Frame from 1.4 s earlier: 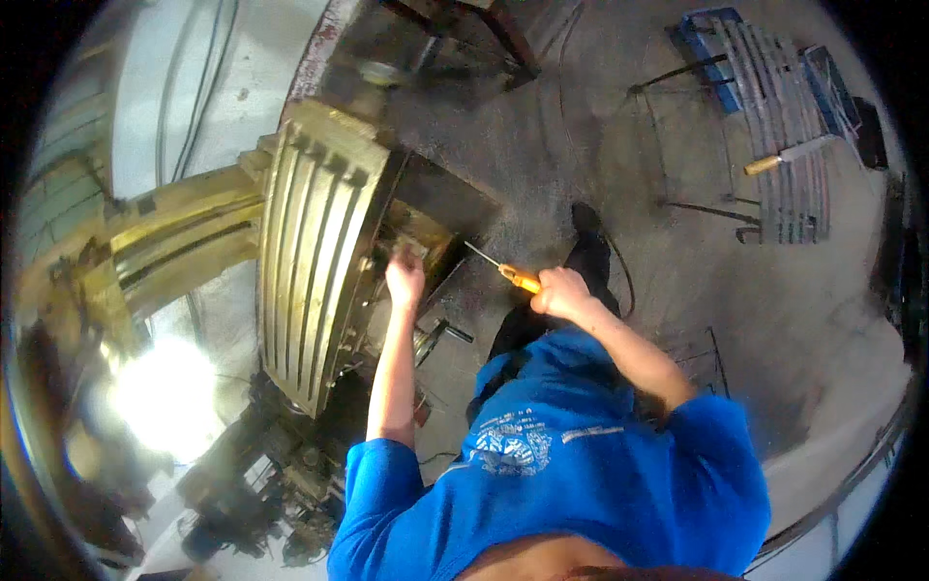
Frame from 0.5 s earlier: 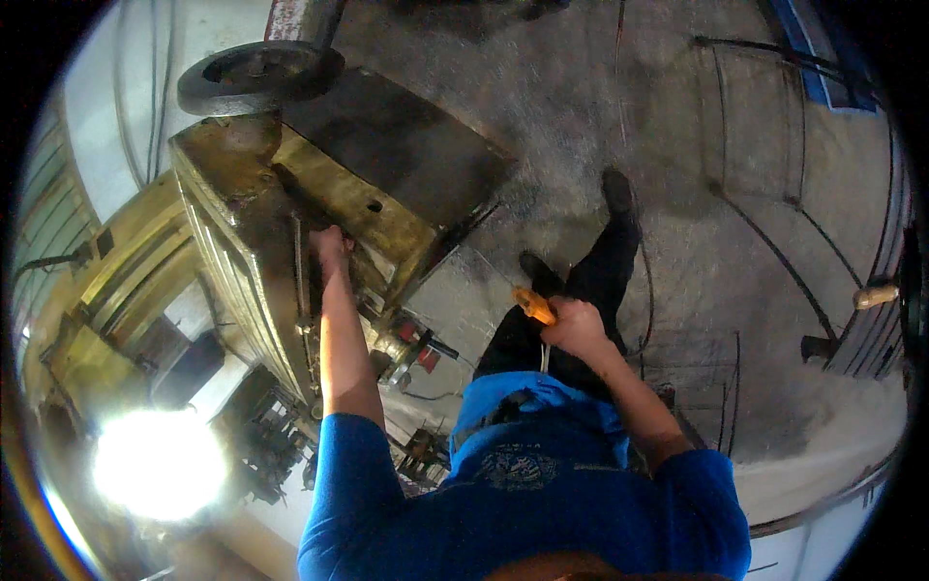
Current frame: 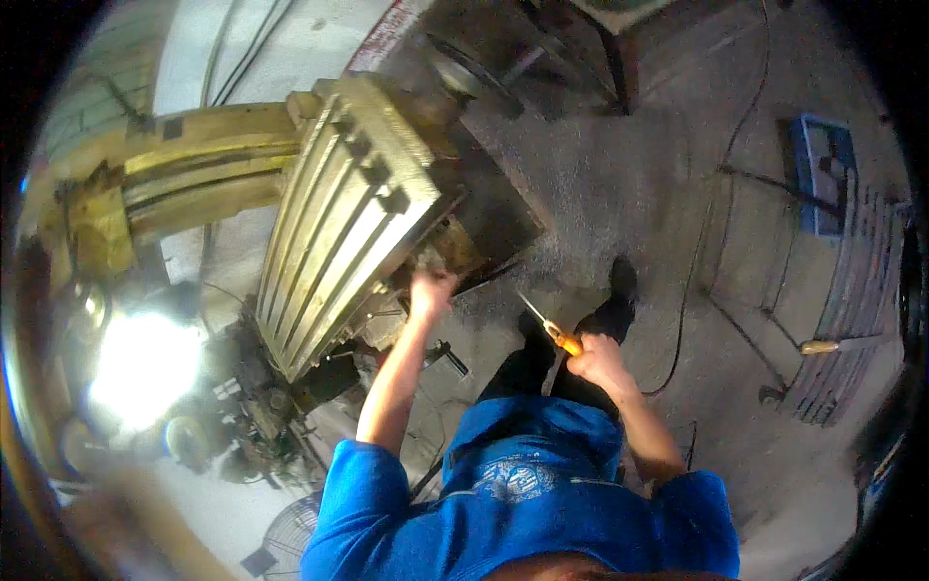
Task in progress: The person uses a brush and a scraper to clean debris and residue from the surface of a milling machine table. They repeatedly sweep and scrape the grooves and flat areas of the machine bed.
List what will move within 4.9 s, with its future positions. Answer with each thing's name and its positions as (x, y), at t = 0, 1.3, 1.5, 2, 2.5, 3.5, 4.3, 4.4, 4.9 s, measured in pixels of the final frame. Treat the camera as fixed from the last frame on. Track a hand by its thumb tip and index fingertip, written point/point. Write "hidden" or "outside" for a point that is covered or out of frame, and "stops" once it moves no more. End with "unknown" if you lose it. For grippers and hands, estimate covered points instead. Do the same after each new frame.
orange air blow gun with hose: (566, 341) (351, 149) (334, 158) (414, 185) (398, 98) (242, 241) (244, 266) (245, 253) (292, 196)
small thin metal rod: hidden (383, 424) (369, 407) (365, 251) hidden hidden hidden hidden hidden
left hand: (454, 275)/(451, 278) (387, 432)/(391, 425) (374, 420)/(380, 412) (370, 268)/(366, 247) (427, 152)/(424, 148) (479, 426)/(474, 420) (609, 419)/(607, 411) (606, 419)/(604, 411) (598, 426)/(601, 419)
right hand: (575, 362)/(583, 352) (372, 178)/(411, 148) (362, 181)/(393, 169) (467, 225)/(498, 175) (445, 112)/(484, 86) (229, 234)/(236, 226) (221, 247)/(229, 223) (233, 241)/(241, 221) (292, 178)/(296, 170)

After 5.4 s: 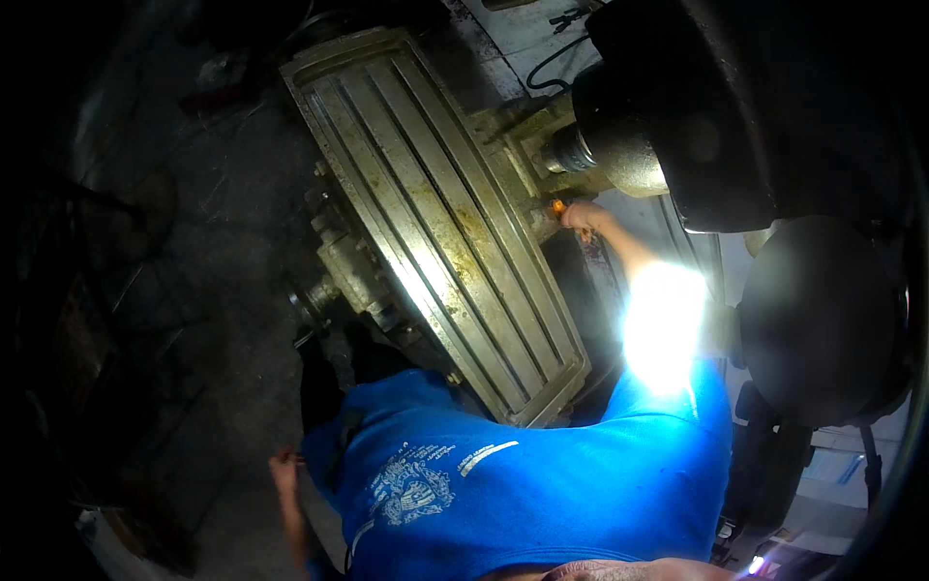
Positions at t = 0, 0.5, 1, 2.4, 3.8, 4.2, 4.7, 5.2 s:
orange air blow gun with hose: (557, 208) (537, 227) (552, 217) (573, 343) (316, 230) (327, 205) (368, 199) (477, 112)
left hand: (290, 452)/(292, 445) (290, 455)/(290, 448) (283, 453)/(281, 444) (281, 435)/(282, 424) (225, 458)/(226, 452) (139, 378)/(142, 374) (139, 268)/(145, 265) (140, 222)/(144, 221)
right hand: (570, 227)/(578, 235) (554, 241)/(556, 248) (559, 234)/(569, 241) (569, 383)/(581, 374) (293, 225)/(289, 231) (310, 198)/(304, 202) (334, 233)/(349, 245) (474, 126)/(479, 135)

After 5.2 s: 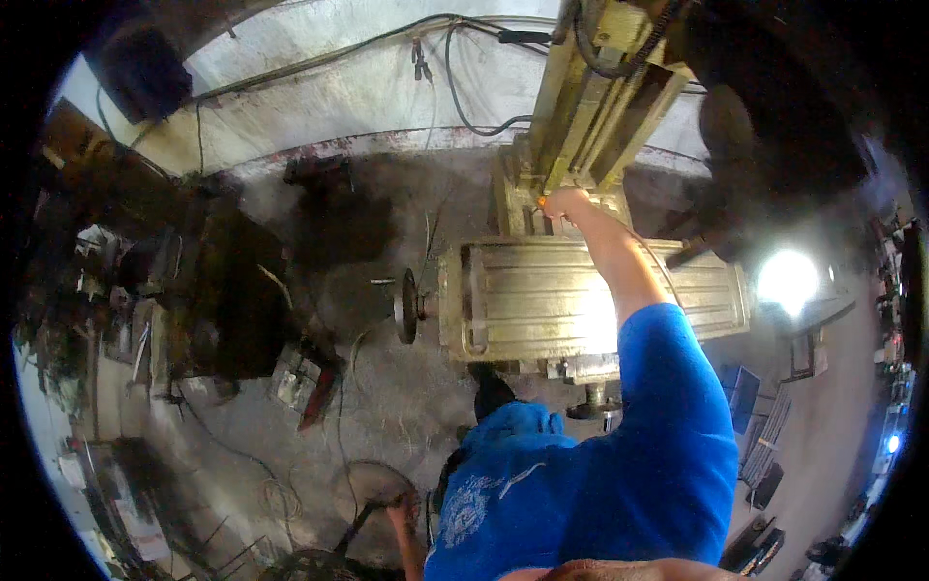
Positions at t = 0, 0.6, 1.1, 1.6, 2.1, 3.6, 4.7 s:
orange air blow gun with hose: (543, 203) (523, 177) (546, 200) (525, 220) (539, 205) (529, 364) (756, 359)
left hand: (408, 494)/(406, 490) (407, 475)/(408, 470) (416, 474)/(416, 469) (424, 482)/(424, 479) (413, 471)/(415, 470) (416, 494)/(415, 490) (522, 475)/(518, 466)
right hand: (556, 215)/(561, 214) (536, 185)/(540, 186) (563, 204)/(567, 207) (540, 230)/(549, 231) (552, 211)/(556, 213) (551, 375)/(555, 367) (752, 378)/(750, 382)

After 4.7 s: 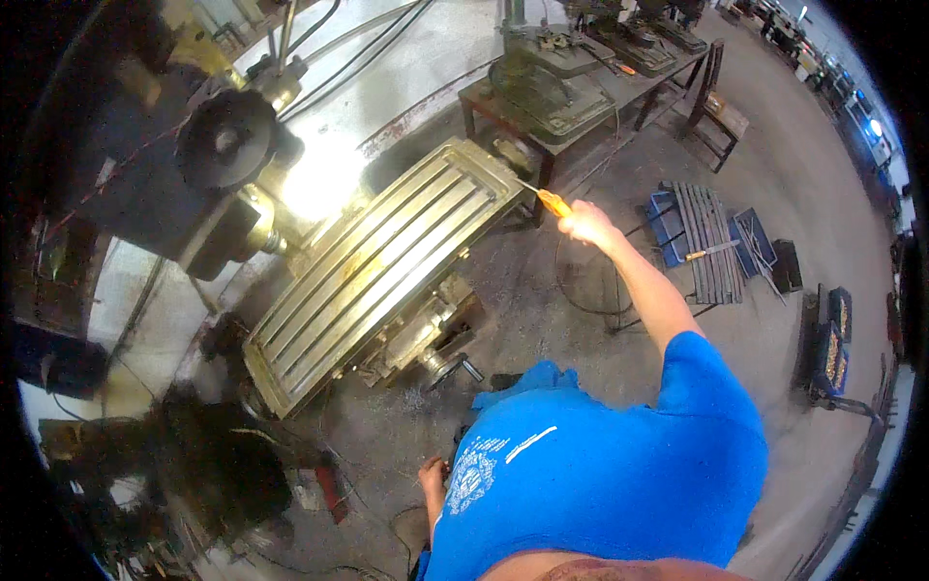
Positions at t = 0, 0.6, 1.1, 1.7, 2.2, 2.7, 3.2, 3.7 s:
orange air blow gun with hose: (555, 205) (543, 283) (512, 280) (540, 121) (388, 134) (458, 103) (429, 125) (509, 112)
left hand: (438, 460)/(436, 453) (447, 469)/(447, 464) (472, 444)/(471, 441) (476, 372)/(474, 367) (467, 352)/(465, 351) (513, 325)/(508, 325) (518, 300)/(509, 304) (496, 232)/(489, 235)
right hand: (565, 227)/(574, 230) (551, 301)/(559, 298) (528, 294)/(529, 290) (559, 136)/(562, 134) (413, 134)/(418, 136) (473, 107)/(479, 108) (447, 125)/(451, 127) (528, 118)/(519, 119)

